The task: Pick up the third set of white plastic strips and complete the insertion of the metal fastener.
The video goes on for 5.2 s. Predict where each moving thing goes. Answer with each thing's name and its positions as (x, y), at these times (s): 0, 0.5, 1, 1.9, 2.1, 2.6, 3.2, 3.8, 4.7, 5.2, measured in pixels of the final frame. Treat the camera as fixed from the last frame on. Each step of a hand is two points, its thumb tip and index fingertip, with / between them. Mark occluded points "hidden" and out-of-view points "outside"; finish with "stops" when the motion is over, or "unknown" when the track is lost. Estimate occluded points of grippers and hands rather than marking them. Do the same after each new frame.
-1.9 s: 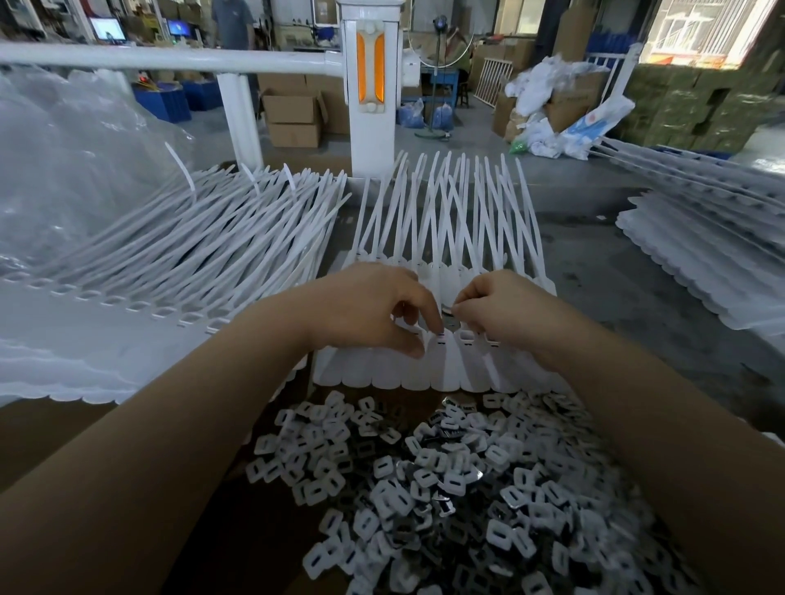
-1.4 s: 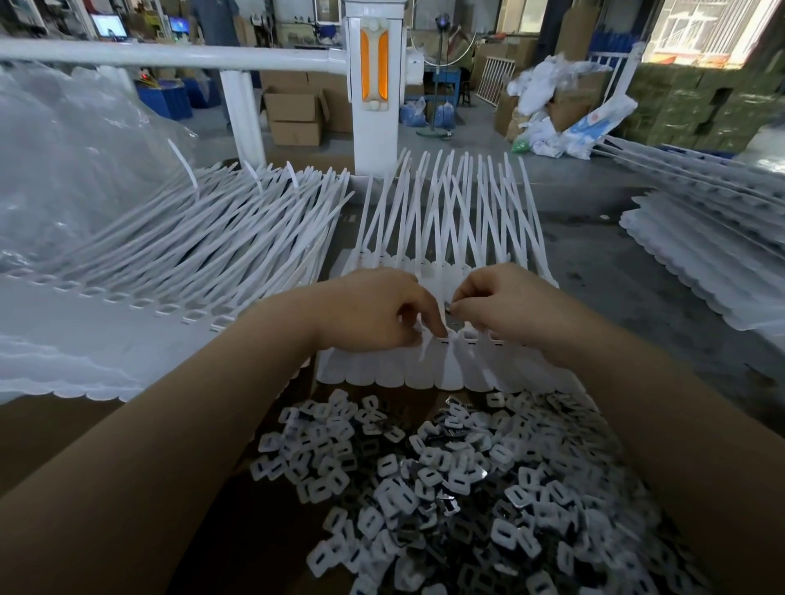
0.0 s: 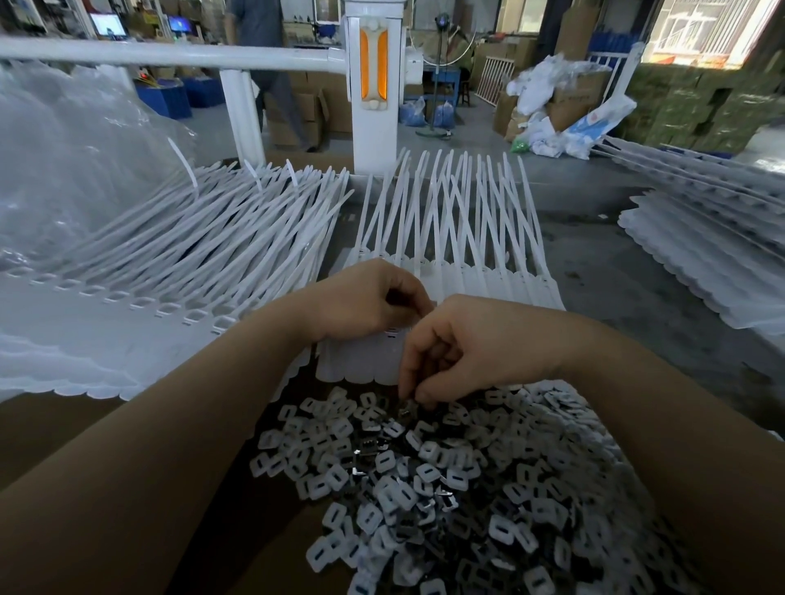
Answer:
small metal fastener: (410, 402) (439, 296) (436, 288) (453, 325) (452, 329) (453, 330) hidden hidden hidden hidden
small metal fastener: hidden hidden hidden hidden hidden hidden hidden (378, 404) (420, 301) (435, 292)
left hand: (418, 317)/(434, 320) (429, 306)/(440, 305) (433, 289)/(433, 293) (416, 315)/(420, 311) (415, 315)/(420, 310) (416, 316)/(420, 312) (410, 313)/(421, 307) (412, 312)/(420, 308) (420, 318)/(419, 312) (436, 288)/(431, 295)
right hand: (414, 394)/(398, 391) (444, 297)/(438, 293) (451, 281)/(440, 284) (453, 317)/(455, 323) (450, 323)/(454, 330) (453, 324)/(447, 325) (374, 385)/(348, 385) (376, 398)/(368, 393) (422, 301)/(416, 303) (442, 292)/(438, 294)

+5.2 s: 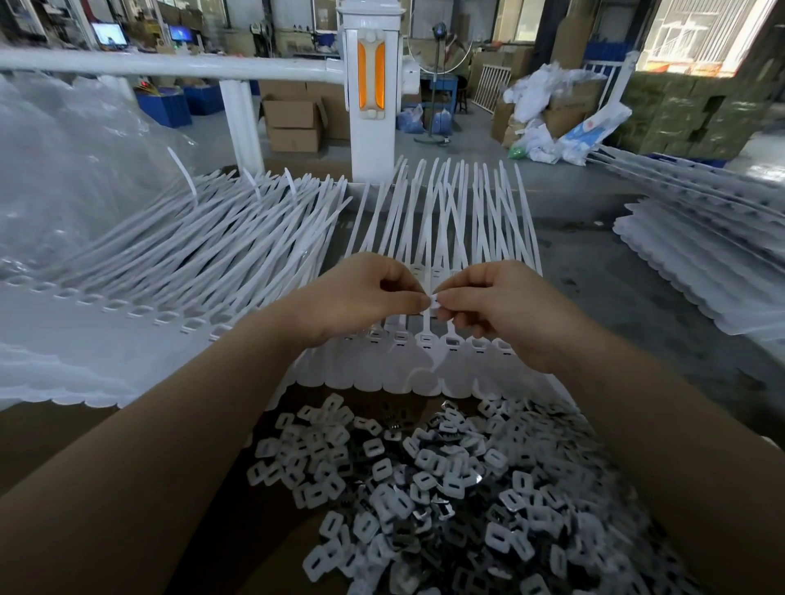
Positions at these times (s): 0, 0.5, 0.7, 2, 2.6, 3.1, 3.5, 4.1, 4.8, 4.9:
set of white plastic seal strips: (427, 342) (440, 345) (442, 347) (440, 347) (428, 343) (427, 343) (429, 343) (437, 344) stops
small metal fastener: hidden hidden hidden hidden hidden hidden (409, 405) (446, 307) (452, 314) (461, 319)
left hand: (434, 297)/(429, 304) (440, 338)/(437, 330) (438, 341)/(436, 333) (436, 341)/(461, 334) (427, 331)/(439, 330) (426, 325)/(443, 324) (421, 324)/(438, 326) (440, 325)/(443, 321) (445, 338)/(443, 322) (443, 336)/(439, 320)
right hand: (439, 301)/(435, 302) (457, 319)/(467, 328) (456, 329)/(473, 333) (472, 315)/(472, 330) (416, 380)/(415, 380) (390, 421)/(376, 415) (404, 390)/(400, 389) (450, 310)/(452, 320) (453, 317)/(460, 328) (463, 321)/(469, 329)

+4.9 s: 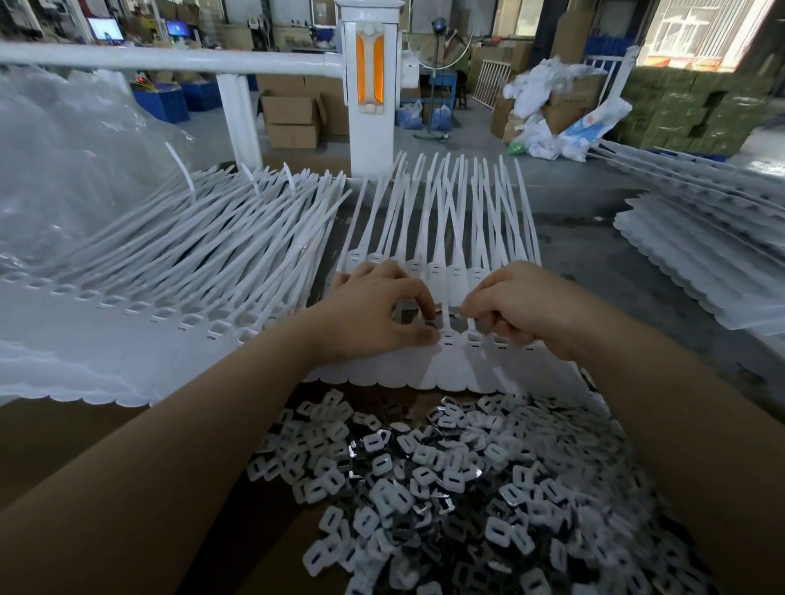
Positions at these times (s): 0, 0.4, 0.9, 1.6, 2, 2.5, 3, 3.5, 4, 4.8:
small metal fastener: (460, 313) (471, 332) (470, 335) hidden hidden hidden hidden hidden hidden hidden
small metal fastener: hidden hidden hidden hidden (480, 414) (447, 313) (447, 296) (467, 318) hidden hidden
left hand: (443, 330)/(438, 314) (442, 322)/(437, 310) (440, 324)/(435, 310) (478, 398)/(485, 389) (483, 421)/(490, 413) (446, 308)/(448, 312) (442, 300)/(443, 297) (468, 308)/(467, 310) (476, 323)/(472, 326) (459, 333)/(488, 330)
right hand: (462, 315)/(469, 323) (475, 335)/(486, 338) (473, 337)/(487, 340) (466, 316)/(467, 322) (467, 317)/(470, 326) (460, 301)/(457, 306) (447, 301)/(448, 305) (483, 285)/(471, 286) (474, 287)/(468, 290) (473, 291)/(465, 294)

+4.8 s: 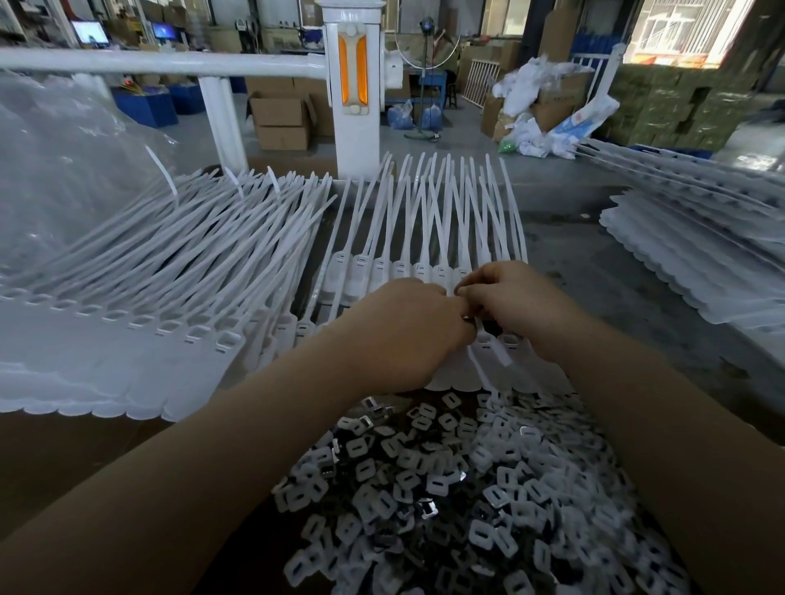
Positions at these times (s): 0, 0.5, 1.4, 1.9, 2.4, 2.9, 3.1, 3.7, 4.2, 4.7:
small metal fastener: hidden hidden hidden hidden hidden hidden (419, 305) (431, 296) (459, 310) hidden
left hand: (445, 334)/(475, 330) (417, 422)/(419, 401) (446, 429)/(450, 417) (456, 422)/(456, 408) (453, 391)/(441, 400) (412, 305)/(415, 296) (418, 304)/(419, 292) (423, 297)/(425, 305) (458, 305)/(454, 312) (484, 315)/(472, 327)
right hand: (460, 291)/(452, 294) (459, 290)/(455, 294) (459, 292)/(455, 297) (459, 290)/(455, 296) (458, 287)/(454, 293) (437, 303)/(426, 290) (421, 310)/(415, 295) (430, 287)/(430, 300) (480, 267)/(460, 267) (468, 267)/(456, 270)

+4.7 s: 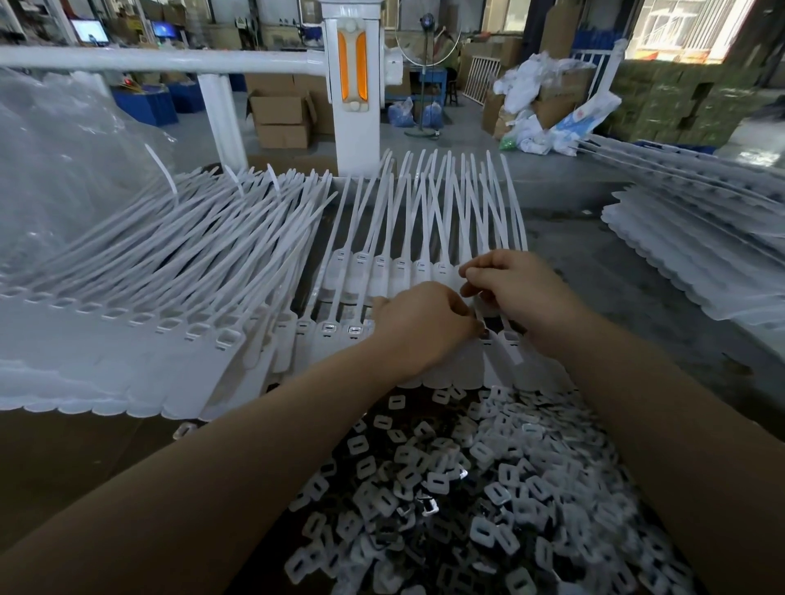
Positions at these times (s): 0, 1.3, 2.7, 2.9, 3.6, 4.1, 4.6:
left hand: (485, 314)/(473, 327) (456, 400)/(461, 390) (485, 319)/(487, 324) (486, 317)/(474, 328) (481, 319)/(471, 329) (495, 333)/(464, 312) (488, 382)/(494, 375)
right hand: (468, 266)/(456, 270) (474, 269)/(462, 270) (481, 261)/(471, 263) stops

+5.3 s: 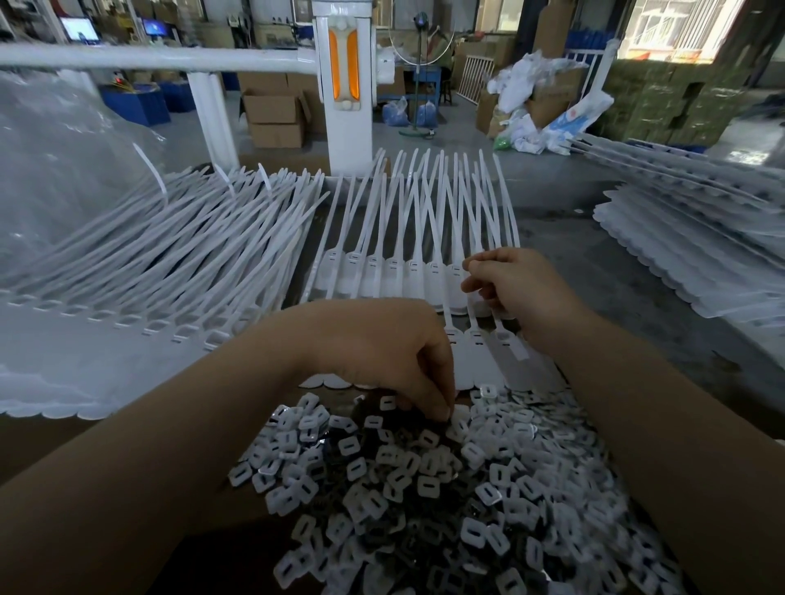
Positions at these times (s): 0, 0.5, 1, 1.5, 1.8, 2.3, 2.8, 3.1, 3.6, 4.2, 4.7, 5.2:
small metal fastener: hidden (419, 308) (416, 303) (419, 291) (419, 298) (425, 305) (479, 324) hidden hidden hidden hidden hidden
small white plastic clip: hidden hidden hidden (403, 301) (407, 308) (398, 318) hidden hidden hidden hidden (425, 302) (423, 298)
left hand: (454, 409)/(455, 409) (416, 315)/(422, 315) (416, 306)/(418, 301) (402, 304)/(408, 303) (419, 300)/(418, 306) (426, 299)/(425, 311) (478, 319)/(468, 334) (510, 320)/(490, 327) (506, 332)/(487, 324) (507, 321)/(485, 316) (412, 257)/(444, 295) (421, 275)/(437, 279)
right hand: (470, 262)/(462, 263) (439, 278)/(433, 281) (407, 314)/(412, 314) (417, 299)/(423, 299) (417, 301)/(420, 302) (422, 309)/(424, 311) (482, 249)/(467, 255) (487, 247)/(476, 252) (484, 249)/(474, 252) (486, 248)/(474, 251) (435, 294)/(425, 288) (421, 295)/(421, 294)

